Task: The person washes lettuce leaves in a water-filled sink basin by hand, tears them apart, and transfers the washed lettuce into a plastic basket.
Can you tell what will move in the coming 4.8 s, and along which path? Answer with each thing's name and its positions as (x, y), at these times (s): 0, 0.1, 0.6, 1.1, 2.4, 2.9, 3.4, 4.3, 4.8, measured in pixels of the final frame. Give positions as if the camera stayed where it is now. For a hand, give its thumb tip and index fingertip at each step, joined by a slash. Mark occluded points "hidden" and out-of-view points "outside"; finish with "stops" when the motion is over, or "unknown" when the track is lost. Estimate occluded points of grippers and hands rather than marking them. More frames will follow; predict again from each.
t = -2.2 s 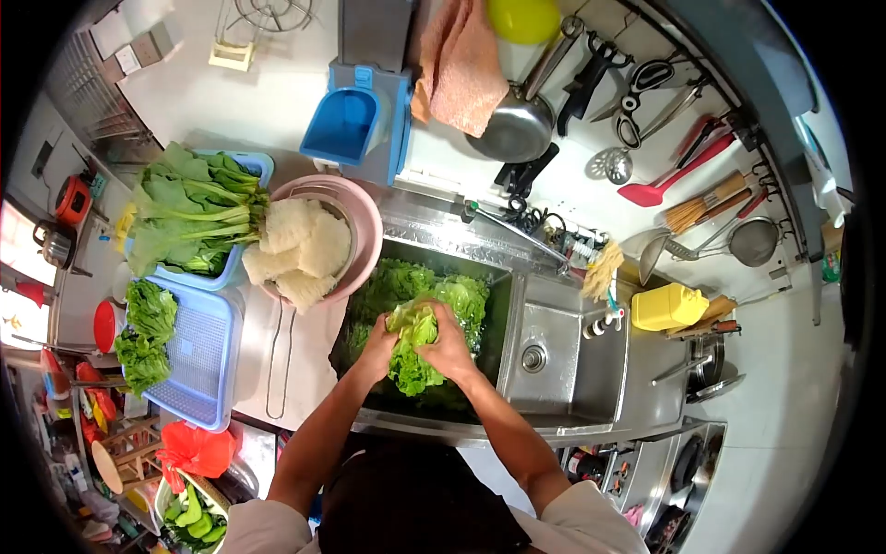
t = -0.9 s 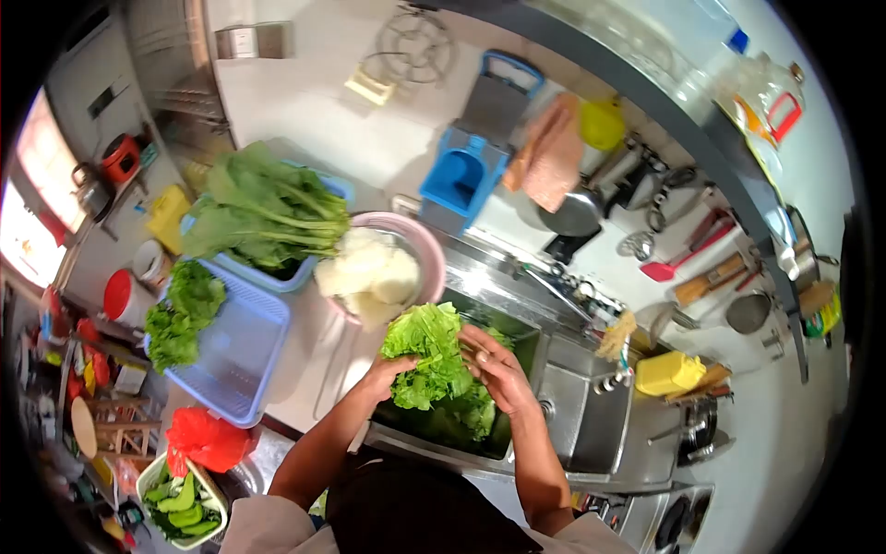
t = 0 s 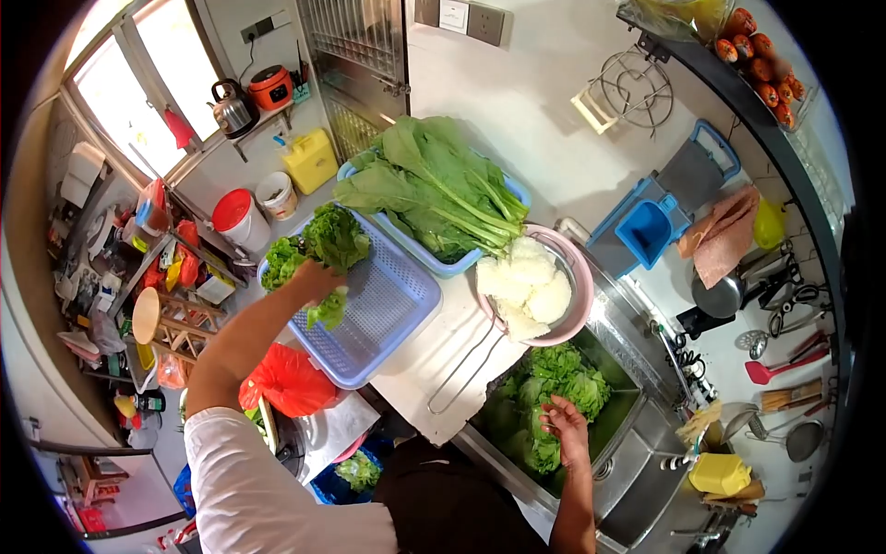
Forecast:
bunch of green lettuce leaves: (313, 288) (305, 292) (294, 285) (295, 281) (310, 291) stops
left hand: (313, 301)/(339, 285) (313, 307)/(336, 289) (333, 316)/(341, 293) (339, 312)/(342, 283) (399, 317)/(404, 301) (544, 432)/(544, 425) (586, 379)/(568, 371) (535, 394)/(516, 397) (532, 397)/(508, 388)
right hand: (554, 411)/(554, 399) (553, 416)/(553, 404) (553, 418)/(552, 408) (552, 419)/(551, 409) (576, 441)/(572, 440) (578, 419)/(580, 419) (593, 376)/(601, 383) (569, 410)/(577, 416) (563, 418)/(571, 419)

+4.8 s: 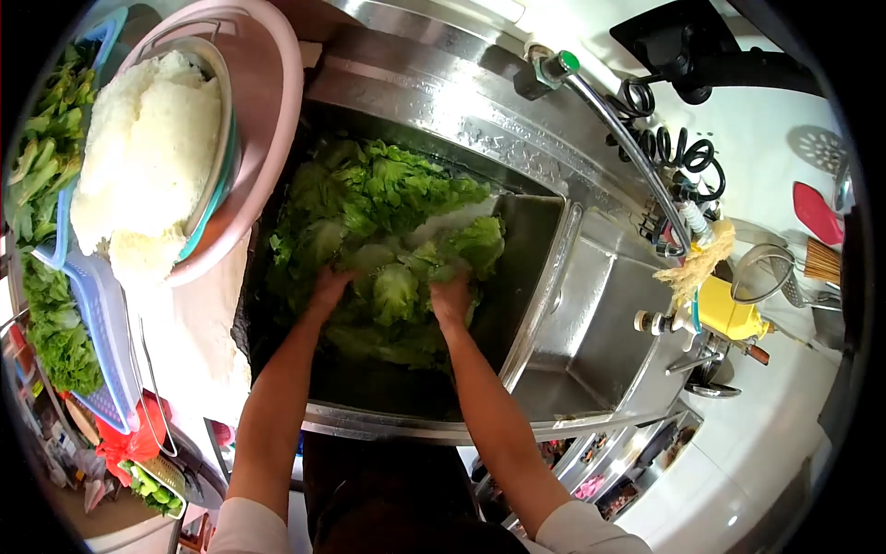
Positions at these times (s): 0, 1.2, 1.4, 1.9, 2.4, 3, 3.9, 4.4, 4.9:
bunch of green lettuce leaves: hidden (405, 272) (406, 295) (388, 282) (394, 295) (384, 274) (364, 289) (372, 293) (363, 288)
left hand: (363, 267)/(333, 258) (343, 269)/(332, 258) (352, 271)/(335, 262) (351, 274)/(351, 267) (355, 261)/(347, 254) (379, 279)/(357, 261) (358, 286)/(355, 274) (360, 298)/(350, 278) (353, 291)/(338, 276)
right hand: (435, 276)/(456, 266) (412, 249)/(413, 237) (419, 278)/(415, 259) (397, 267)/(416, 248) (407, 281)/(402, 261) (488, 236)/(483, 240) (369, 285)/(376, 269) (425, 261)/(440, 250) (441, 277)/(467, 260)

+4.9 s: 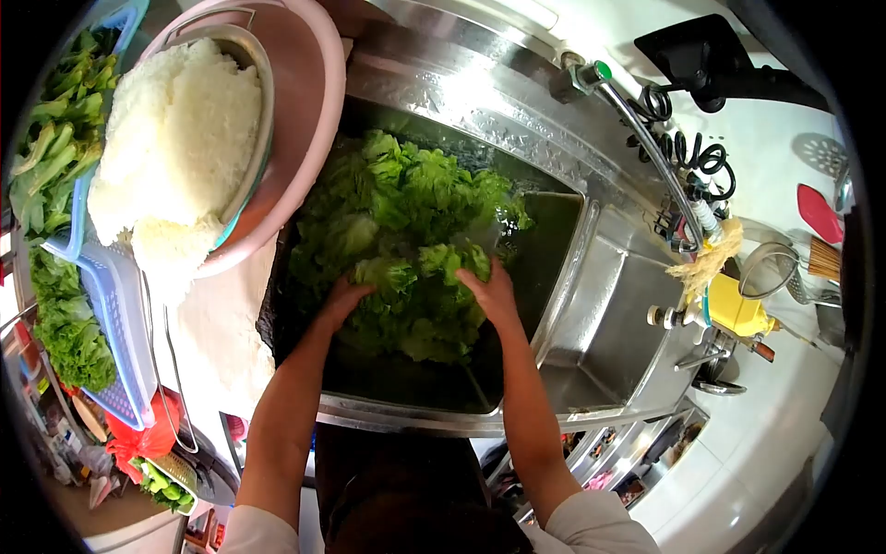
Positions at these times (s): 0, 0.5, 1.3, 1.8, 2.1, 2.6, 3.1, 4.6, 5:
bunch of green lettuce leaves: (386, 281) (385, 280) (389, 271) (398, 294) (399, 290) (413, 269) (422, 308) (438, 332) (386, 301)
left hand: (377, 284)/(360, 269) (378, 285)/(356, 264) (377, 275)/(367, 252) (395, 299)/(399, 266) (396, 279)/(385, 261) (362, 233)/(344, 222) (378, 254)/(377, 242) (344, 251)/(353, 249) (378, 260)/(359, 251)
right hand: (465, 271)/(488, 254) (472, 259)/(482, 246) (447, 272)/(458, 252) (394, 302)/(410, 257) (397, 289)/(402, 264) (419, 265)/(432, 248) (426, 307)/(424, 279) (434, 330)/(434, 302) (403, 319)/(398, 292)

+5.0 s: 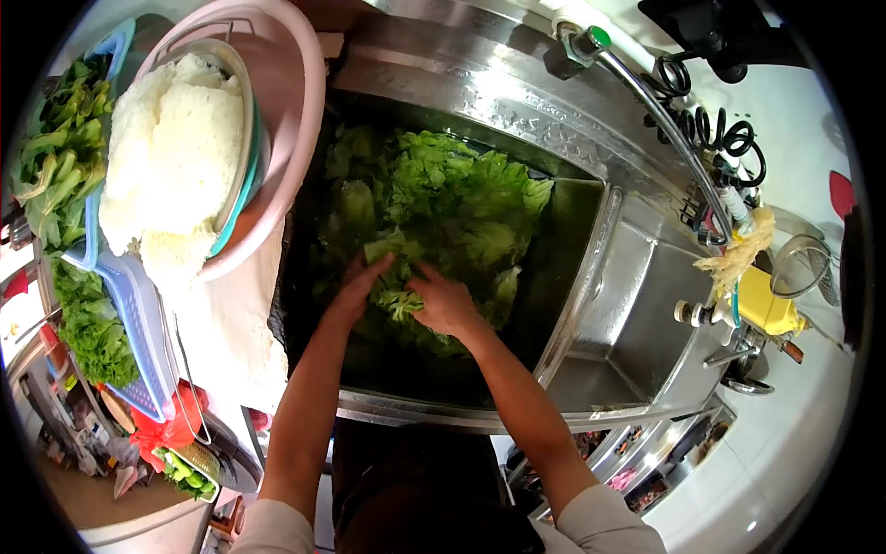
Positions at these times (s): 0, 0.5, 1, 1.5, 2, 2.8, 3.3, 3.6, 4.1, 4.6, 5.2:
bunch of green lettuce leaves: (400, 295) (437, 279) (425, 268) (424, 373) (437, 516) outside outside (455, 405) (456, 401) (373, 469) (64, 382)
left hand: (389, 255)/(373, 245) (395, 254)/(381, 243) (381, 271)/(372, 256) (357, 403)/(384, 342) outside unknown
right hand: (418, 314)/(412, 286) (444, 268)/(464, 239) (450, 277)/(453, 244) (470, 458)/(441, 405) outside outside outside (480, 514)/(523, 489) (460, 507)/(481, 447) outside outside/(133, 497)

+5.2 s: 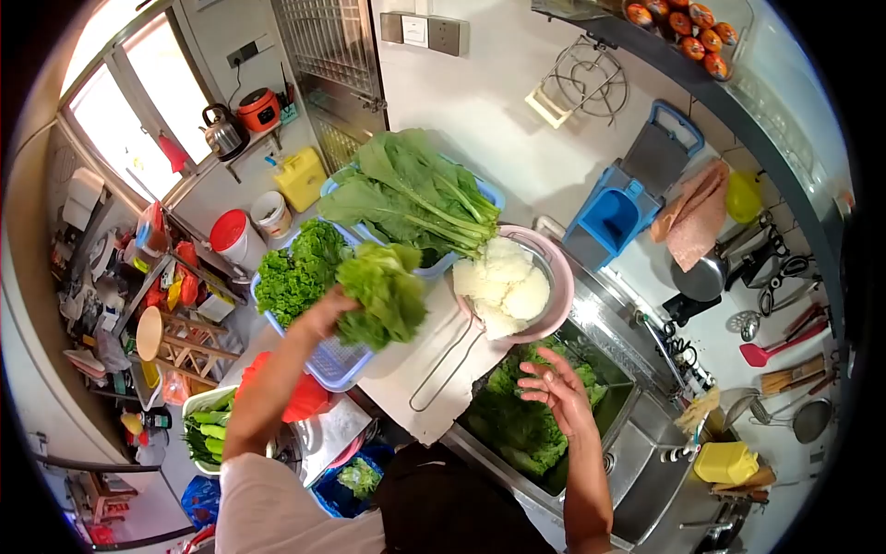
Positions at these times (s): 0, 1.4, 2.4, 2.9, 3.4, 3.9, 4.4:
bunch of green lettuce leaves: (381, 294) (334, 281) (332, 279) (326, 282) (323, 298) stops
left hand: (364, 305)/(376, 281) (331, 271)/(339, 244) (327, 268)/(337, 242) (331, 268)/(336, 231) (265, 382)/(252, 365) (380, 548)/(370, 542) (355, 509)/(352, 502)
right hand: (550, 373)/(542, 352) (362, 314)/(360, 316) (331, 288)/(331, 290) (355, 312)/(344, 316) (372, 388)/(363, 390) (338, 497)/(335, 486) (374, 479)/(365, 480)

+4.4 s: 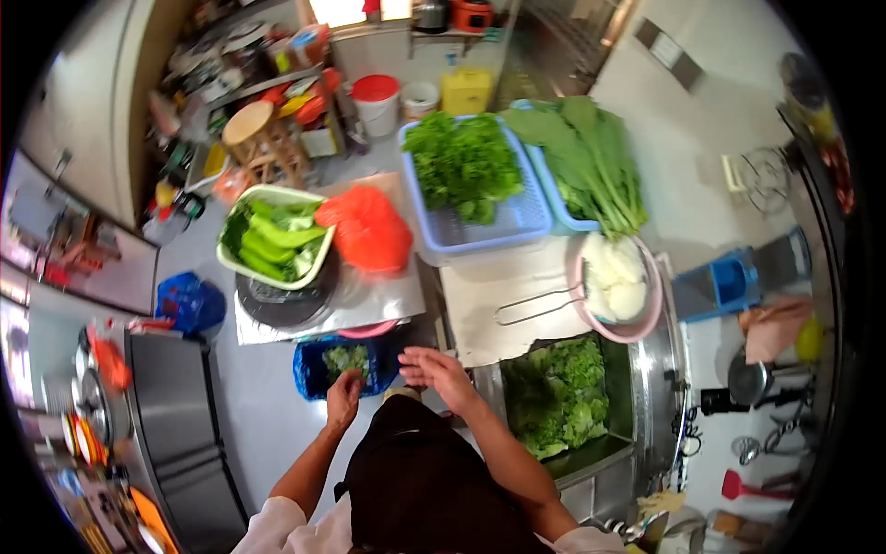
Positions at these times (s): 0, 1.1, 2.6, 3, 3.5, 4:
bunch of green lettuce leaves: (472, 177) (482, 159) (496, 158) (490, 154) stops
left hand: (358, 381)/(358, 372) (489, 169)/(476, 160) (491, 198)/(493, 176) (497, 198)/(515, 197) (493, 194)/(512, 190) (495, 183)/(516, 157)
right hand: (427, 356)/(411, 353) (523, 345)/(519, 333) (480, 262)/(480, 248) (480, 263)/(479, 253) (477, 261)/(478, 256) (472, 265)/(473, 256)

